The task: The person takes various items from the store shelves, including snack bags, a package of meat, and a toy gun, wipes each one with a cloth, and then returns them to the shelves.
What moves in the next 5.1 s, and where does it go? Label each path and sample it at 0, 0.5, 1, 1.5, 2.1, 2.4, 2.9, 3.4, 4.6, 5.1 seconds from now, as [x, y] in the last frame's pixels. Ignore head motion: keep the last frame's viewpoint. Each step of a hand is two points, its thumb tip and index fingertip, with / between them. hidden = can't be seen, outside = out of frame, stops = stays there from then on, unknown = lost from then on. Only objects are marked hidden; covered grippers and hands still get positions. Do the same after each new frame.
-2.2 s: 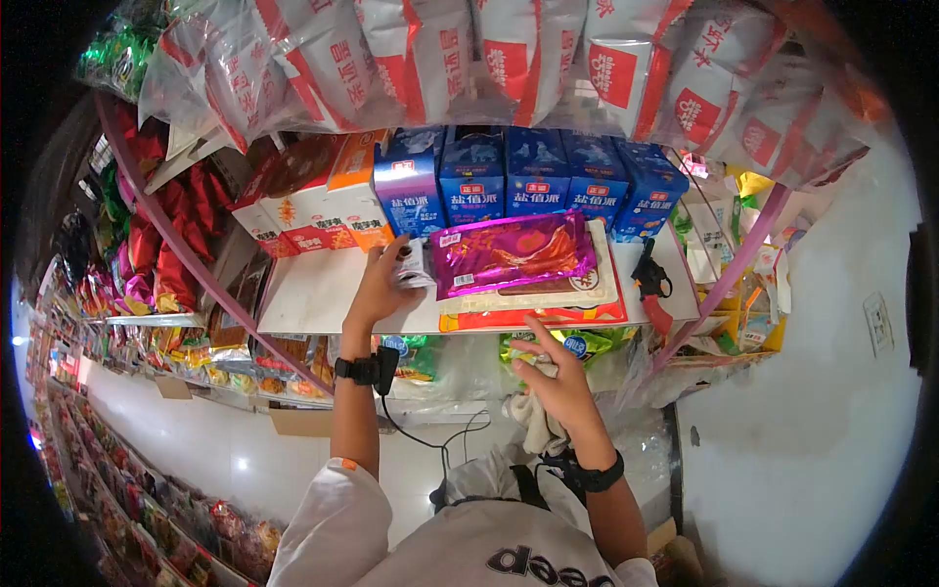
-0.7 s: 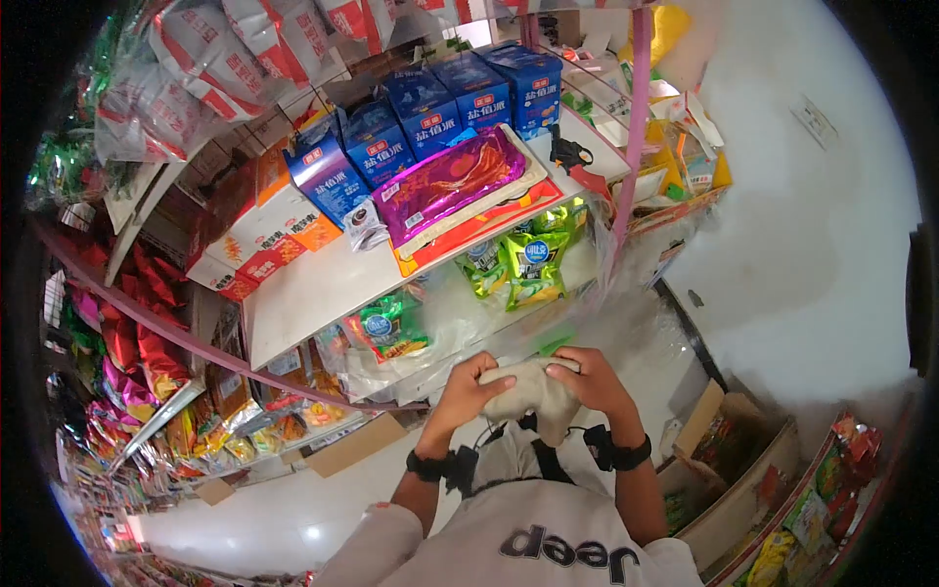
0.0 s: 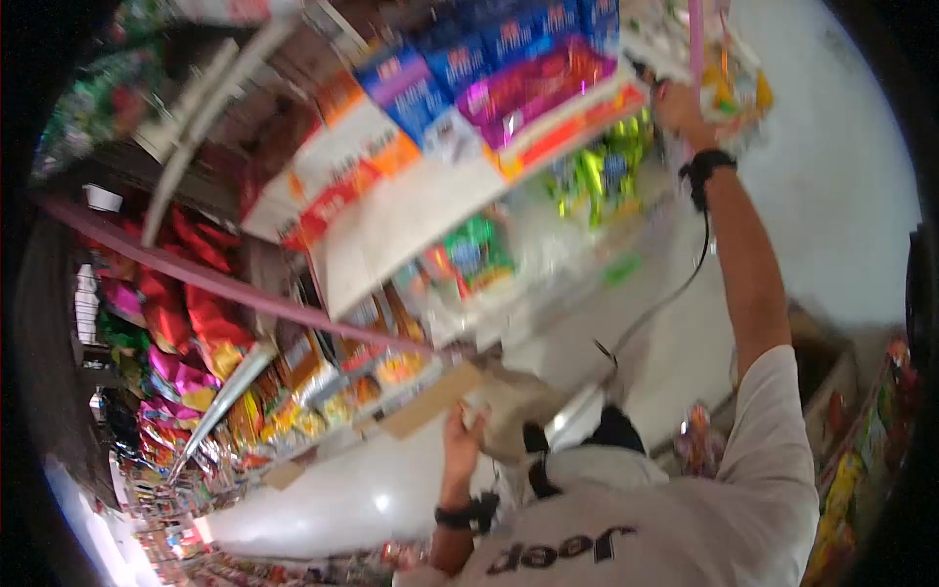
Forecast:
beige cleaning cloth: [506, 411] [425, 409] [490, 446] [530, 442] [543, 449] [543, 451] [504, 411] [483, 453] hidden [522, 438]
black toy revolver with red grip: [650, 82] [581, 414] [548, 446] [542, 455] [552, 462] [554, 459] [565, 456] [507, 457] [564, 419] [574, 428]
left hand: [484, 411]/[479, 412] [418, 407]/[412, 409] [488, 451]/[487, 445] [522, 433]/[531, 436] [539, 442]/[545, 450] [539, 440]/[542, 444] [500, 407]/[500, 407] [486, 446]/[484, 449] [503, 362]/[499, 361] [528, 432]/[526, 429]
right hand: [654, 94]/[662, 92] [585, 425]/[576, 433] [560, 439]/[546, 453] [558, 452]/[539, 464] [565, 461]/[550, 472] [569, 458]/[552, 466] [580, 455]/[561, 464] [517, 462]/[503, 466] [562, 426]/[562, 428] [575, 435]/[570, 438]

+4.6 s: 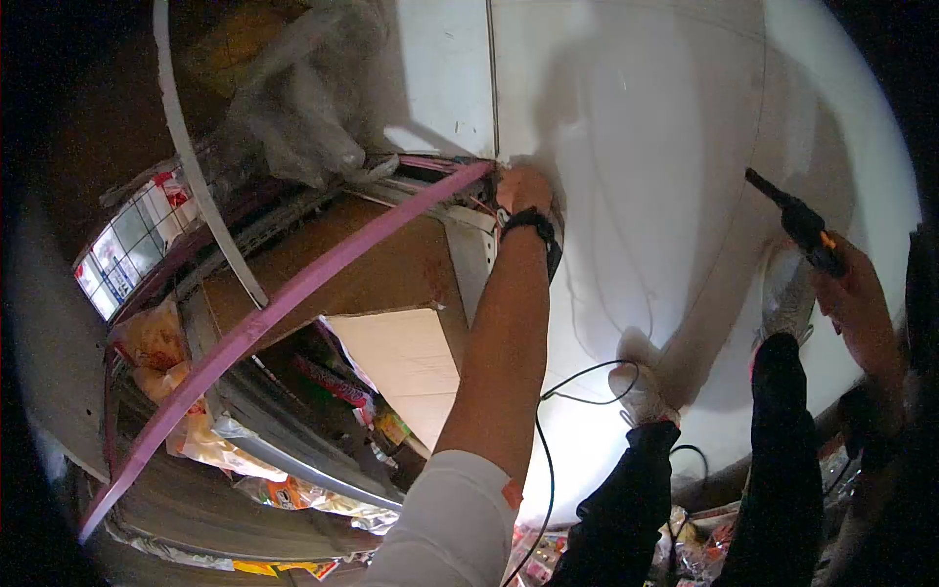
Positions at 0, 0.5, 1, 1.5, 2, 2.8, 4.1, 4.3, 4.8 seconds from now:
black toy revolver with red grip: [803, 227] [905, 336] hidden hidden hidden hidden hidden hidden hidden
left hand: [532, 177]/[525, 182] [705, 377]/[698, 357] unknown

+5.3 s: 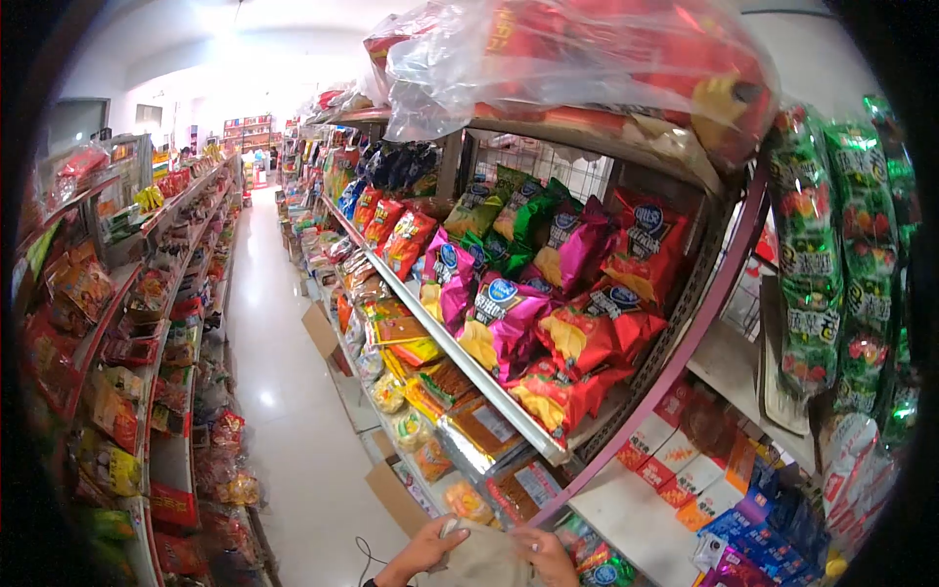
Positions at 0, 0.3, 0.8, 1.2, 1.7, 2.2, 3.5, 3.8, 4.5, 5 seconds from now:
beige cleaning cloth: [484, 561] [487, 526] [358, 460] [339, 421] [381, 349] [400, 282] [347, 347] [351, 342] [347, 351] [349, 368]
red potato sticks snack bag: [408, 242] [408, 242] [408, 242] [408, 242] [408, 242] [408, 242] [394, 227] [390, 224] [350, 192] [350, 192]
left hand: [470, 534]/[473, 526] [472, 488]/[469, 484] [349, 429]/[356, 438] [303, 415]/[309, 418] [291, 358]/[294, 358] [342, 293]/[351, 275] [388, 251]/[404, 239] [385, 252]/[402, 242] [413, 196]/[412, 198] [417, 181]/[423, 184]
right hand: [511, 553]/[506, 539] [512, 529]/[506, 518] [373, 477]/[374, 475] [340, 424]/[349, 417] [373, 350]/[392, 356] [382, 292]/[401, 282] [338, 343]/[351, 355] [344, 338]/[357, 350] [342, 348]/[352, 357] [343, 366]/[355, 371]

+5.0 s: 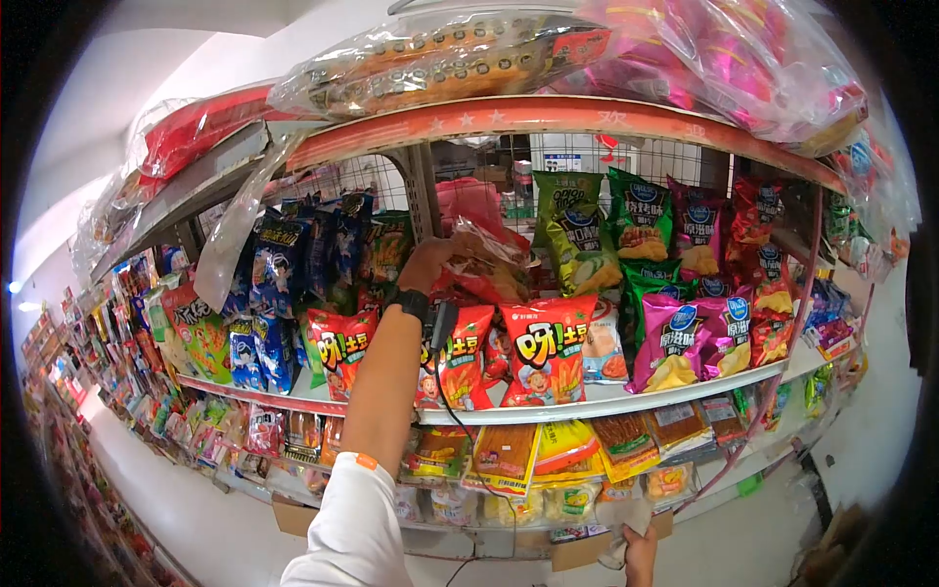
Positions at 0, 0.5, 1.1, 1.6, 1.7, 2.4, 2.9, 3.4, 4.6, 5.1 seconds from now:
beige cleaning cloth: [628, 521] [617, 513] [641, 496] [642, 471] [629, 472] [584, 488] [605, 487] [612, 489] [752, 554] [809, 560]
red and clear bag of potato chips: [484, 264] [505, 258] [557, 428] [578, 440] [575, 435] [526, 392] [492, 359] [511, 347] [714, 481] [801, 459]
left hand: [460, 253]/[467, 251] [461, 285]/[459, 270] [526, 483]/[528, 451] [555, 495]/[552, 453] [561, 493]/[558, 447] [511, 438]/[508, 406] [455, 394]/[463, 374] [464, 380]/[476, 356] [724, 516]/[727, 509] [817, 454]/[823, 458]
right hand: [625, 528]/[632, 515] [627, 515]/[635, 500] [619, 502]/[633, 492] [628, 501]/[649, 469] [604, 510]/[615, 465] [571, 527]/[564, 489] [603, 510]/[618, 495] [617, 503]/[627, 489] [723, 586]/[756, 549] [801, 571]/[807, 556]

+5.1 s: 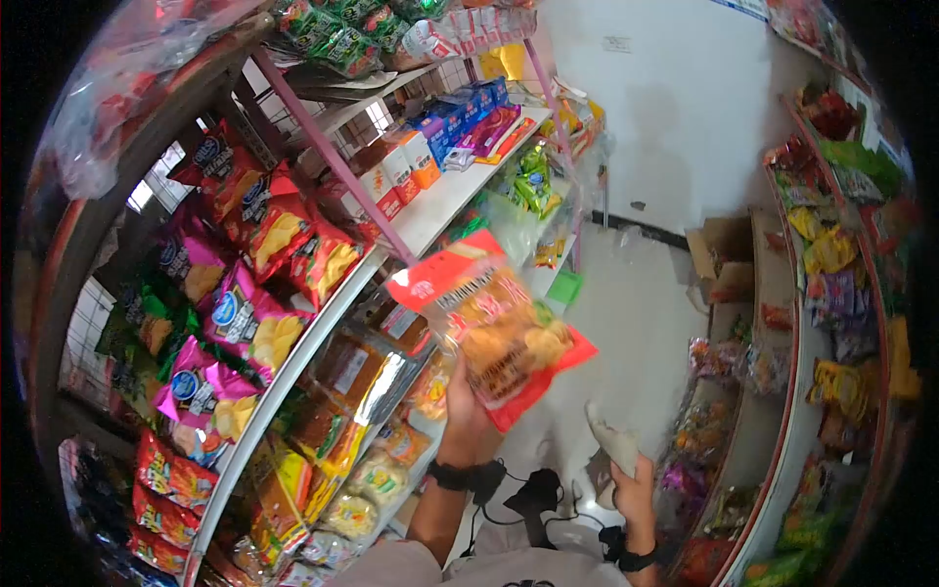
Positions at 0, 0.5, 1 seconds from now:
beige cleaning cloth: [613, 443] [623, 301] [597, 219]
red and clear bag of potato chips: [491, 326] [451, 197] [439, 198]
left hand: [462, 346]/[495, 329] [482, 199]/[467, 195] [456, 194]/[463, 197]
right hand: [609, 464]/[605, 440] [629, 317]/[622, 304] [607, 225]/[602, 225]

